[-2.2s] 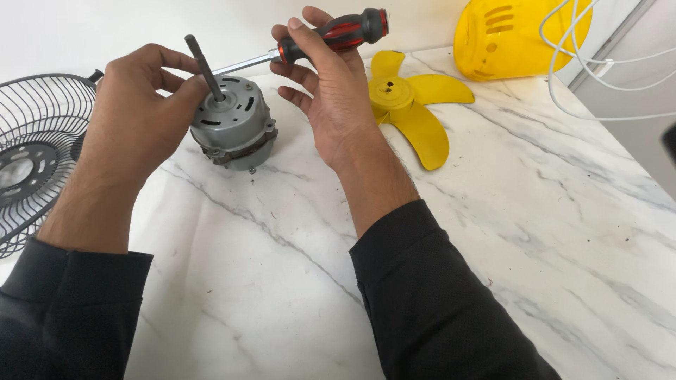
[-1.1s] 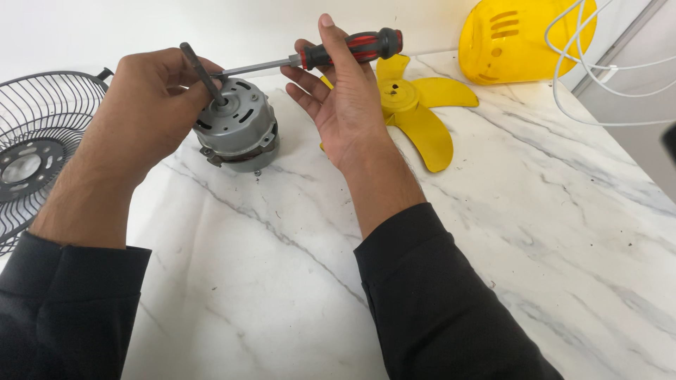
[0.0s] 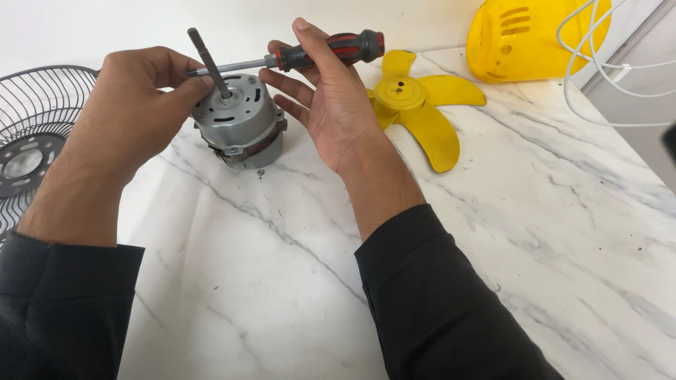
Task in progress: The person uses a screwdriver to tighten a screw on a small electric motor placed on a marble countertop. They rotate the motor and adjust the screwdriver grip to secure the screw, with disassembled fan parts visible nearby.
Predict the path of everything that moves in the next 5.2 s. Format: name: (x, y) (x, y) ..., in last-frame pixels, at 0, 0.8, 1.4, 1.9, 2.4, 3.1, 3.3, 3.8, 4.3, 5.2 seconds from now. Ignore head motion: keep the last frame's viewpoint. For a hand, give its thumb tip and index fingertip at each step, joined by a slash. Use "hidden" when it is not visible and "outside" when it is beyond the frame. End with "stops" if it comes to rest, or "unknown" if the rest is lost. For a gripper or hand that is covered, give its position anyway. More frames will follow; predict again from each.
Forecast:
grey metal electric motor: (239, 120) (238, 122) (240, 119) (208, 98) (207, 98) (219, 104) (221, 105) stops
red and black screwdriver: (288, 58) (301, 41) (307, 33) (311, 18) (301, 34) (316, 40) (319, 44) (326, 51) (320, 57) (321, 64)
left hand: (204, 84)/(201, 80) (201, 86)/(204, 91) (261, 149)/(233, 88) (244, 137)/(192, 56) (238, 141)/(192, 60) (249, 148)/(209, 73) (256, 146)/(211, 77) (234, 105)/(218, 82) (221, 99)/(225, 87) (218, 94)/(220, 94)
right hand: (298, 27)/(295, 29) (296, 42)/(312, 9) (298, 17)/outside outside (305, 9)/(304, 1) (323, 19)/(324, 13) (325, 20)/(324, 13) (329, 20)/(327, 16) (315, 35)/(313, 27) (321, 44)/(320, 24)

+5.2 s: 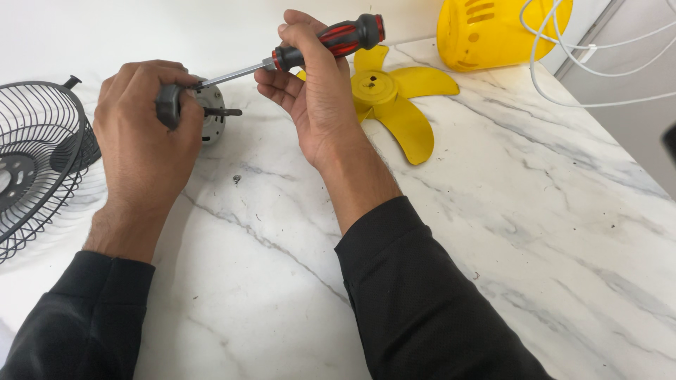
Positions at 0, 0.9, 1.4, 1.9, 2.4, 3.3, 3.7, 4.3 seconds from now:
left hand: (186, 93)/(188, 93) (179, 93)/(186, 94) (183, 96)/(191, 96) (181, 96)/(189, 94) (182, 99)/(194, 87) (179, 99)/(188, 95) (176, 101)/(187, 93) (172, 101)/(191, 95)
right hand: (286, 36)/(286, 17) (296, 32)/(289, 33) (293, 27)/(289, 49) (294, 26)/(287, 47) (298, 28)/(290, 47) (298, 27)/(290, 44) (300, 23)/(293, 29) (289, 23)/(286, 30)

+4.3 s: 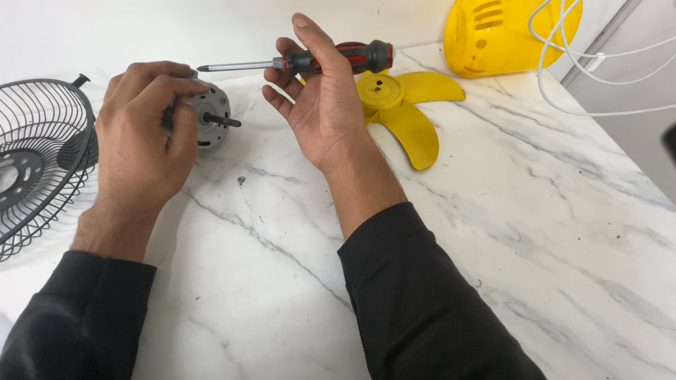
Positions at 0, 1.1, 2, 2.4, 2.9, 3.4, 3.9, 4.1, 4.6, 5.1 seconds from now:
red and black screwdriver: (297, 62) (300, 69) (295, 71) (295, 70) (298, 68) (303, 71) (307, 80) (302, 77) (297, 75) (296, 73)
left hand: (179, 101)/(198, 96) (178, 103)/(186, 96) (184, 95)/(197, 89) (186, 93)/(198, 86) (186, 95)/(194, 88) (188, 97)/(194, 98) (185, 95)/(192, 88) (186, 96)/(197, 95) (189, 96)/(198, 87) (195, 92)/(194, 89)
right hand: (297, 26)/(294, 32) (301, 32)/(291, 36) (293, 36)/(285, 39) (292, 35)/(285, 41) (303, 34)/(285, 32) (313, 32)/(291, 33) (318, 35)/(295, 41) (312, 38)/(290, 43) (311, 33)/(284, 37) (308, 30)/(281, 36)

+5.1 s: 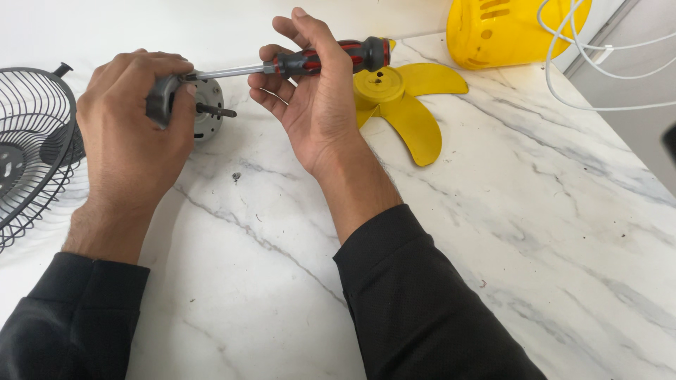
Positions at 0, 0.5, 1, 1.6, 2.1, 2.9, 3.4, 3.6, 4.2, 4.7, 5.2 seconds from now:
left hand: (184, 85)/(183, 82) (177, 89)/(179, 89) (175, 94)/(180, 92) (175, 91)/(177, 86) (186, 88)/(178, 84) (184, 93)/(185, 79) (178, 89)/(185, 80) (179, 93)/(186, 84) (176, 87)/(183, 76) (178, 84)/(185, 80) (168, 91)/(186, 79)
right hand: (301, 19)/(273, 25) (320, 24)/(292, 27) (309, 28)/(279, 30) (302, 32)/(275, 32) (301, 32)/(274, 33) (298, 24)/(273, 34) (300, 27)/(275, 36) (300, 27)/(277, 36) (300, 29)/(275, 34) (299, 30)/(275, 36) (305, 27)/(279, 34)

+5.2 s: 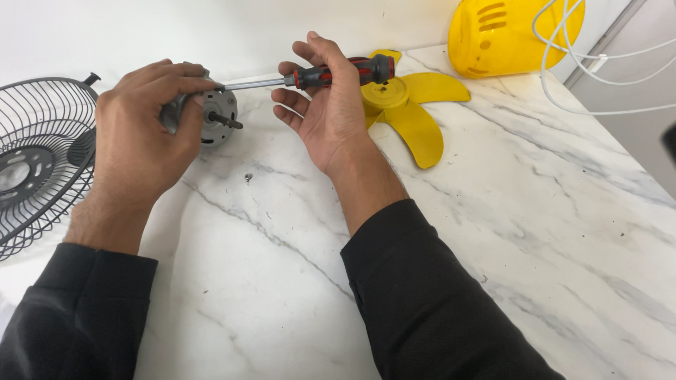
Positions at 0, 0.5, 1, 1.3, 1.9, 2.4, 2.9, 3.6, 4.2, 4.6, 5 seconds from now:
red and black screwdriver: (306, 78) (308, 80) (310, 78) (312, 78) (307, 80) (309, 76) (306, 76) (305, 70) (305, 67) stops
left hand: (190, 100)/(207, 88) (193, 100)/(202, 91) (190, 97)/(206, 87) (194, 94)/(203, 93) (210, 99)/(202, 85) (202, 100)/(201, 92) (204, 100)/(203, 94) (211, 94)/(206, 91) stops
right hand: (317, 42)/(292, 47) (320, 41)/(295, 48) (321, 41)/(295, 47) (326, 40)/(302, 44) (310, 41)/(291, 44) (312, 41)/(295, 42) (310, 40)/(292, 39) (294, 35)/(299, 37) (273, 39)/(312, 39) (327, 25)/(300, 47) (297, 31)/(319, 34)

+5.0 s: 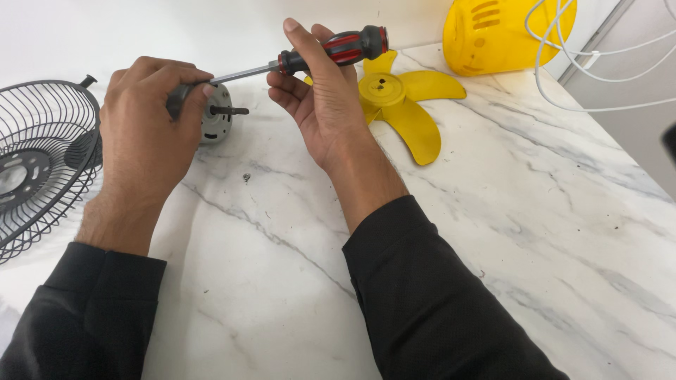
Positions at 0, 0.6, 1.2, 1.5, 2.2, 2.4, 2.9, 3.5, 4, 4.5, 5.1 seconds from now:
red and black screwdriver: (297, 61) (294, 53) (284, 40) (284, 39) (283, 34) (287, 36) (286, 34) (285, 41) (281, 39) stops
right hand: (290, 28)/(313, 32) (288, 25)/(304, 42) (298, 32)/(298, 18) (300, 32)/(303, 26) (307, 34)/(308, 22) (312, 28)/(305, 22) (310, 31)/(303, 23) (298, 32)/(304, 25) (303, 36)/(298, 22) (305, 34)/(297, 24) (306, 31)/(303, 18)

